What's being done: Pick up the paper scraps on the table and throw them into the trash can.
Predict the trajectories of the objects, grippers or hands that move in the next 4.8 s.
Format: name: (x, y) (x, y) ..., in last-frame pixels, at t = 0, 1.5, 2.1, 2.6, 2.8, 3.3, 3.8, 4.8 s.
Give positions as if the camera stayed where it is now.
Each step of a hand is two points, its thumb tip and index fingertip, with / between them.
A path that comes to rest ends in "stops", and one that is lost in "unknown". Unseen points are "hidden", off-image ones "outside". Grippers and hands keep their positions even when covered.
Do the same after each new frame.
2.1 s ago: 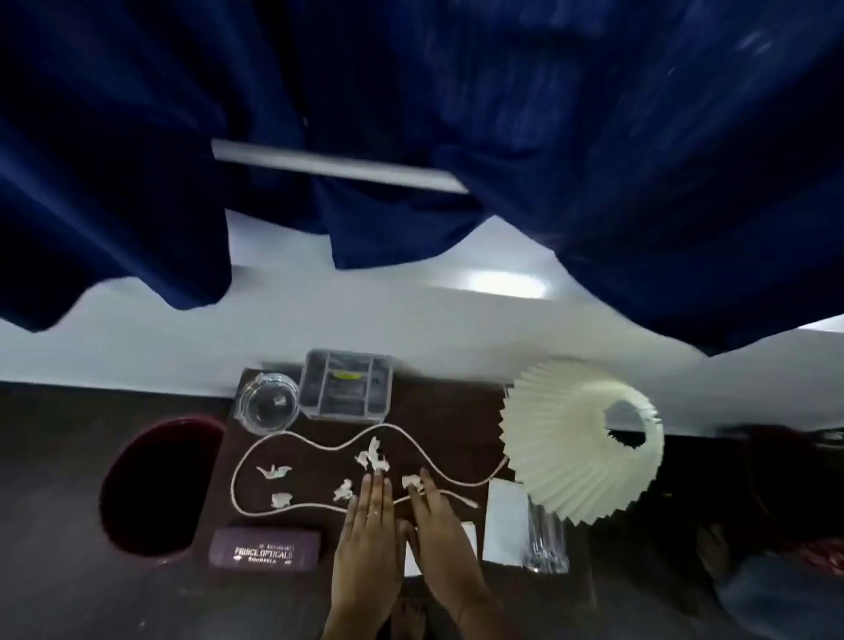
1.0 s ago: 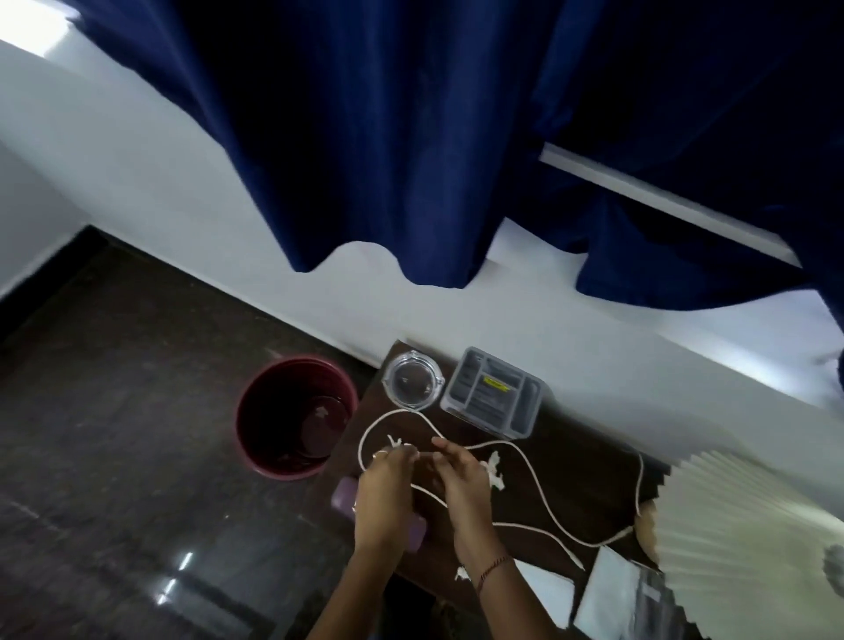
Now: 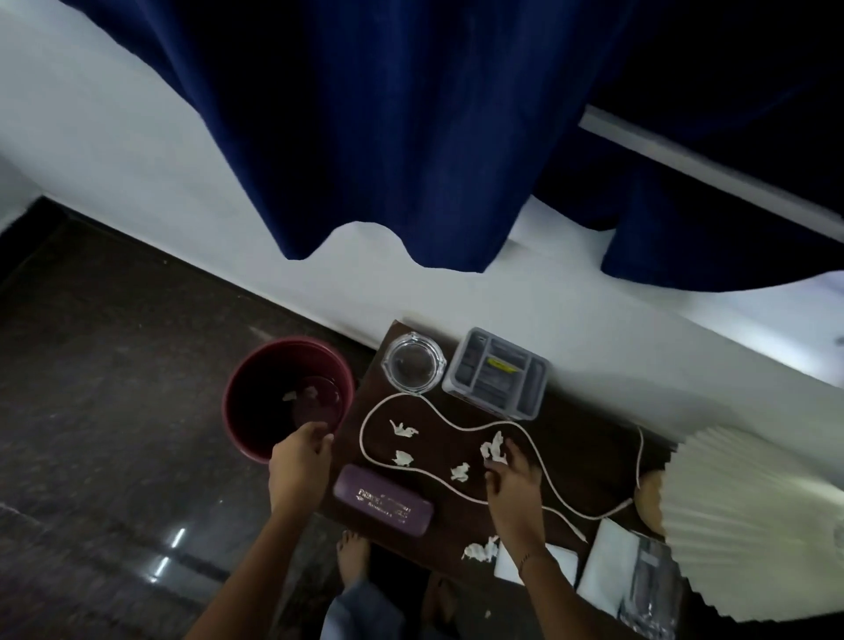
crumpled white paper scrap: (497, 453) (314, 404) (310, 393) stops
crumpled white paper scrap: (476, 552) hidden hidden (473, 550) (466, 550) (421, 472) (279, 395) hidden
left hand: (329, 434)/(325, 424) (274, 417)/(279, 415) (315, 433)/(318, 431) (405, 477)/(410, 480) (407, 485)/(410, 483) (413, 476)/(412, 477) (287, 419)/(260, 411) (385, 488)/(390, 493)
right hand: (494, 471)/(484, 457) (295, 411)/(281, 404) (421, 460)/(413, 452) (485, 561)/(475, 542) (483, 550)/(472, 541) (428, 483)/(431, 474) (395, 457)/(382, 434) (486, 547)/(472, 530)

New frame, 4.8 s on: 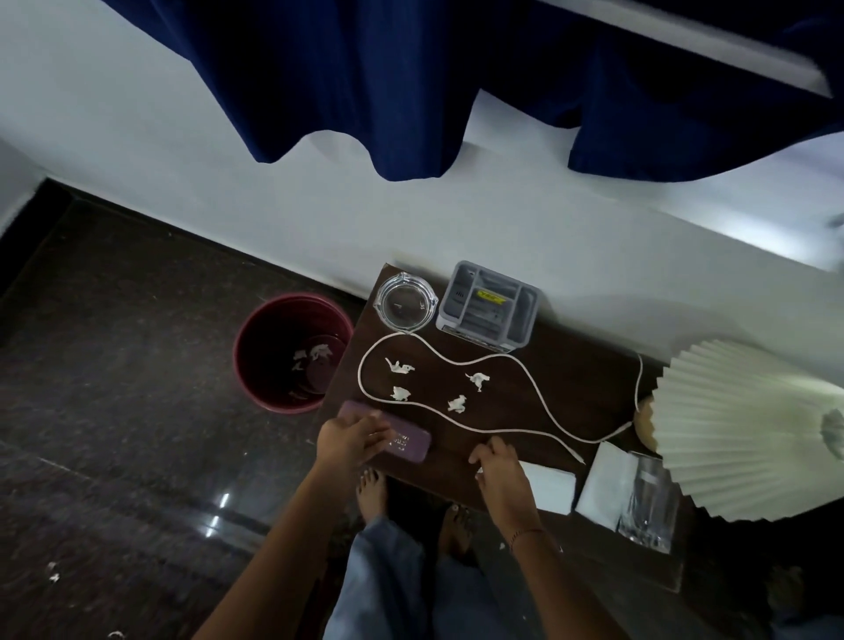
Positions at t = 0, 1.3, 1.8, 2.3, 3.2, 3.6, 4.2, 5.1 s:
small white paper scrap: (480, 470) (294, 344) hidden hidden hidden hidden hidden hidden
crumpled white paper scrap: (477, 380) (477, 380) (477, 377) (438, 364) (298, 342) hidden hidden hidden
crumpled white paper scrap: (458, 404) (458, 404) (458, 404) (458, 404) (455, 407) (454, 409) (407, 388) hidden
left hand: (378, 415)/(382, 418) (255, 359)/(260, 361) (340, 369)/(346, 369) (375, 372)/(380, 371) (260, 360)/(258, 356) (315, 392)/(326, 390) (350, 389)/(355, 389) (279, 371)/(287, 366)
right hand: (483, 470)/(469, 456) (433, 373)/(422, 362) (485, 396)/(470, 388) (462, 385)/(441, 364) (433, 390)/(416, 360) (462, 411)/(447, 408) (415, 390)/(410, 375) (400, 370)/(390, 360)

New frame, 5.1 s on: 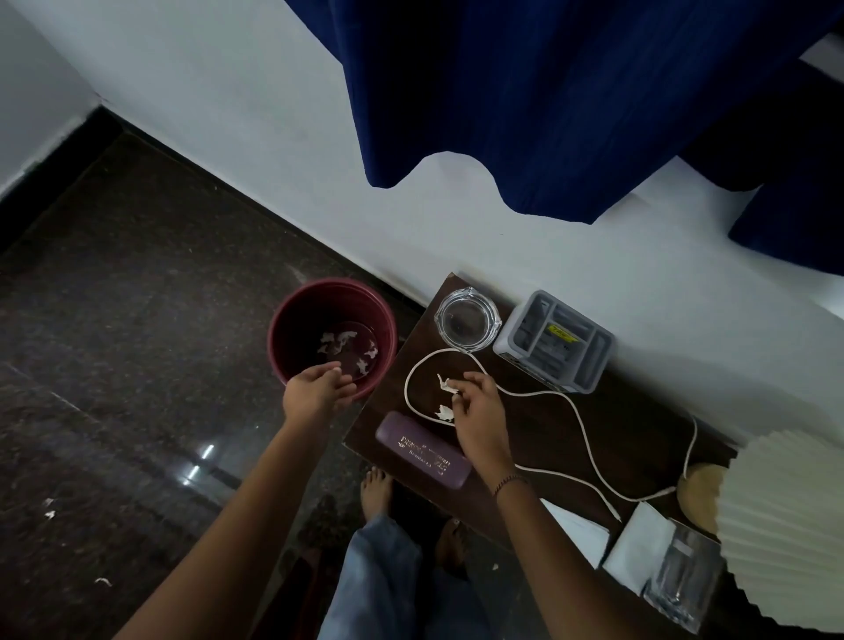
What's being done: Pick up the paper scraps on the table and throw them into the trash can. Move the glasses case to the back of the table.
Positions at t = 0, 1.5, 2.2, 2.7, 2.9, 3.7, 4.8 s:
wadded white paper scrap: (444, 413) (444, 413) (447, 413) (378, 378) (338, 341) hidden hidden
purple glasses case: (423, 450) (423, 450) (423, 450) (423, 450) (423, 450) (449, 454) (634, 434)
left hand: (335, 372)/(341, 367) (323, 367)/(321, 364) (360, 388)/(372, 397) (369, 382)/(371, 379) (327, 352)/(316, 342) (396, 433)/(414, 438) (595, 470)/(612, 432)
right hand: (458, 394)/(447, 380) (456, 399)/(445, 384) (455, 409)/(443, 403) (404, 392)/(409, 371) (447, 400)/(442, 386) (504, 477)/(497, 465) (629, 498)/(657, 456)

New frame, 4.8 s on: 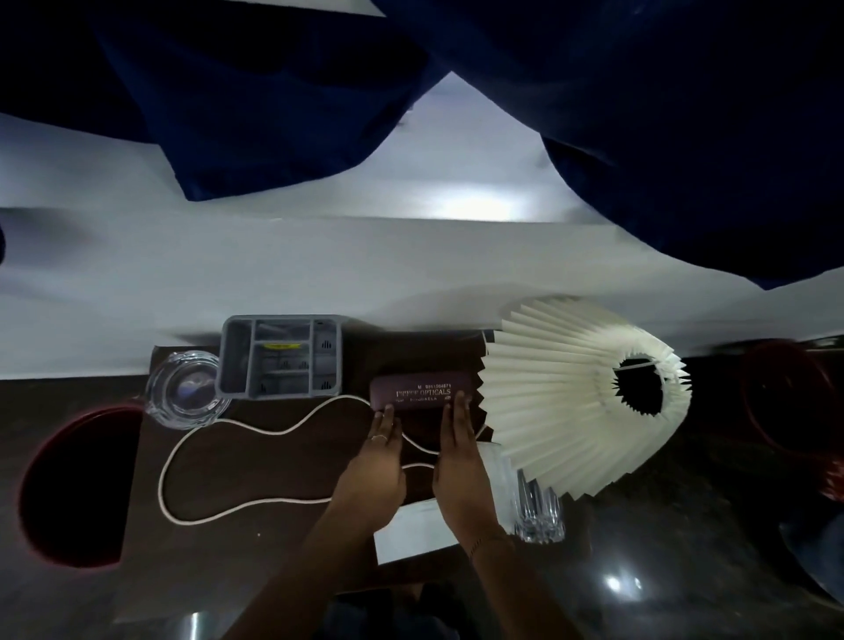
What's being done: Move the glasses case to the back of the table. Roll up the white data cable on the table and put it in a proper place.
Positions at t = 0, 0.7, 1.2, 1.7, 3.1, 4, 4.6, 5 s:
purple glasses case: (421, 392) (413, 346) stops
white data cable: (290, 459) (290, 459) (270, 461) (226, 503) (205, 505) (124, 481) (134, 481) (197, 408)
left hand: (394, 456)/(398, 404) (391, 461)/(405, 427) (351, 495)/(374, 493) (287, 563)/outside (59, 516)/(96, 555) (14, 415)/(123, 479) outside/(89, 511) (93, 397)/(169, 383)
right hand: (450, 454)/(450, 398) (437, 475)/(437, 452) (370, 465)/(379, 444) (306, 535)/(267, 485) (158, 452)/(153, 488) outside (80, 447)/(71, 438) (177, 510)/(144, 514)

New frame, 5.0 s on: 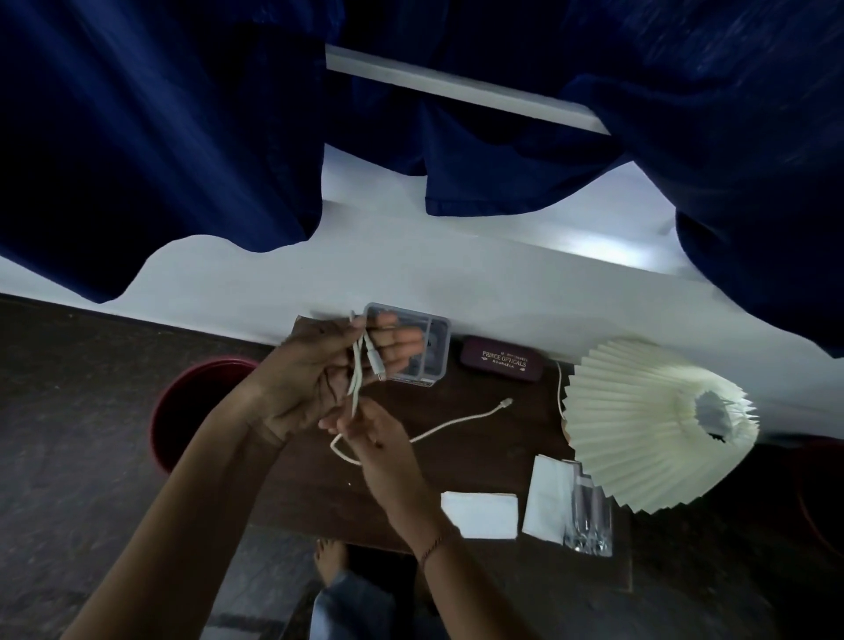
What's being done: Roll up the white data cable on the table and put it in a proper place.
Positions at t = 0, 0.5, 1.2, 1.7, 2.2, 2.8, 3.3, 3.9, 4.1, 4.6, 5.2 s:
white data cable: (361, 359) (335, 335) (344, 385) (341, 302) (373, 394) (432, 419) (433, 375) (444, 463) (436, 456) (437, 529) (417, 620)
left hand: (369, 320)/(406, 323) (330, 278)/(366, 289) (323, 302)/(416, 378) (268, 205)/(397, 262) (351, 310)/(425, 378) (389, 319)/(499, 391) (396, 293)/(469, 345) (443, 392)/(494, 459) (441, 407)/(481, 465) (457, 495)/(416, 524) (463, 559)/(437, 613)
right hand: (347, 424)/(333, 418) (332, 415)/(316, 393) (360, 334)/(364, 331) (311, 417)/(287, 412) (395, 400)/(398, 389) (419, 406)/(421, 403) (423, 458)/(415, 432) (464, 399)/(468, 392) (460, 412)/(453, 417) (461, 528)/(448, 504) (426, 627)/(425, 607)

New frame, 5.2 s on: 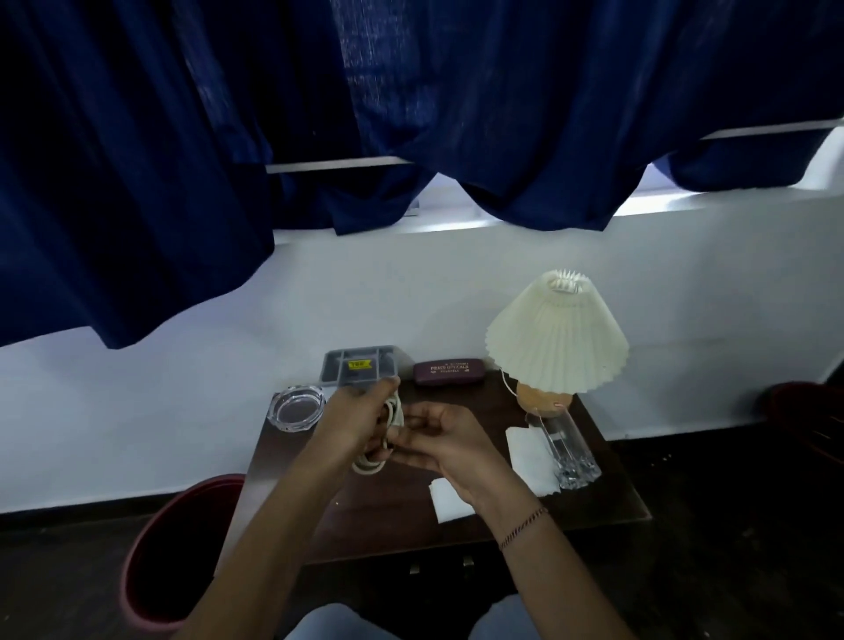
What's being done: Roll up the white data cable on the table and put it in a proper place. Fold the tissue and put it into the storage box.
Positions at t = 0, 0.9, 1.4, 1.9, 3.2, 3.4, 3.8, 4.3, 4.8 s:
white data cable: (377, 433) (369, 451) (394, 448) (407, 449) (448, 404) stops
white folded tissue: (458, 497) (458, 497) (458, 497) (458, 497) (458, 497) (474, 493) (441, 434) (384, 332) (382, 322)
left hand: (398, 372)/(388, 412) (356, 391)/(358, 437) (384, 402)/(388, 434) (390, 422)/(404, 434) (448, 440)/(443, 436) (468, 488)/(457, 469) (431, 435)/(426, 430) (379, 343)/(370, 321) (383, 332)/(375, 331)
right hand: (385, 432)/(380, 418) (381, 442)/(371, 428) (407, 425)/(408, 402) (422, 441)/(426, 420) (468, 371)/(463, 366) (465, 367)/(459, 361) (453, 370)/(450, 367) (386, 312)/(395, 324) (392, 292)/(392, 318)

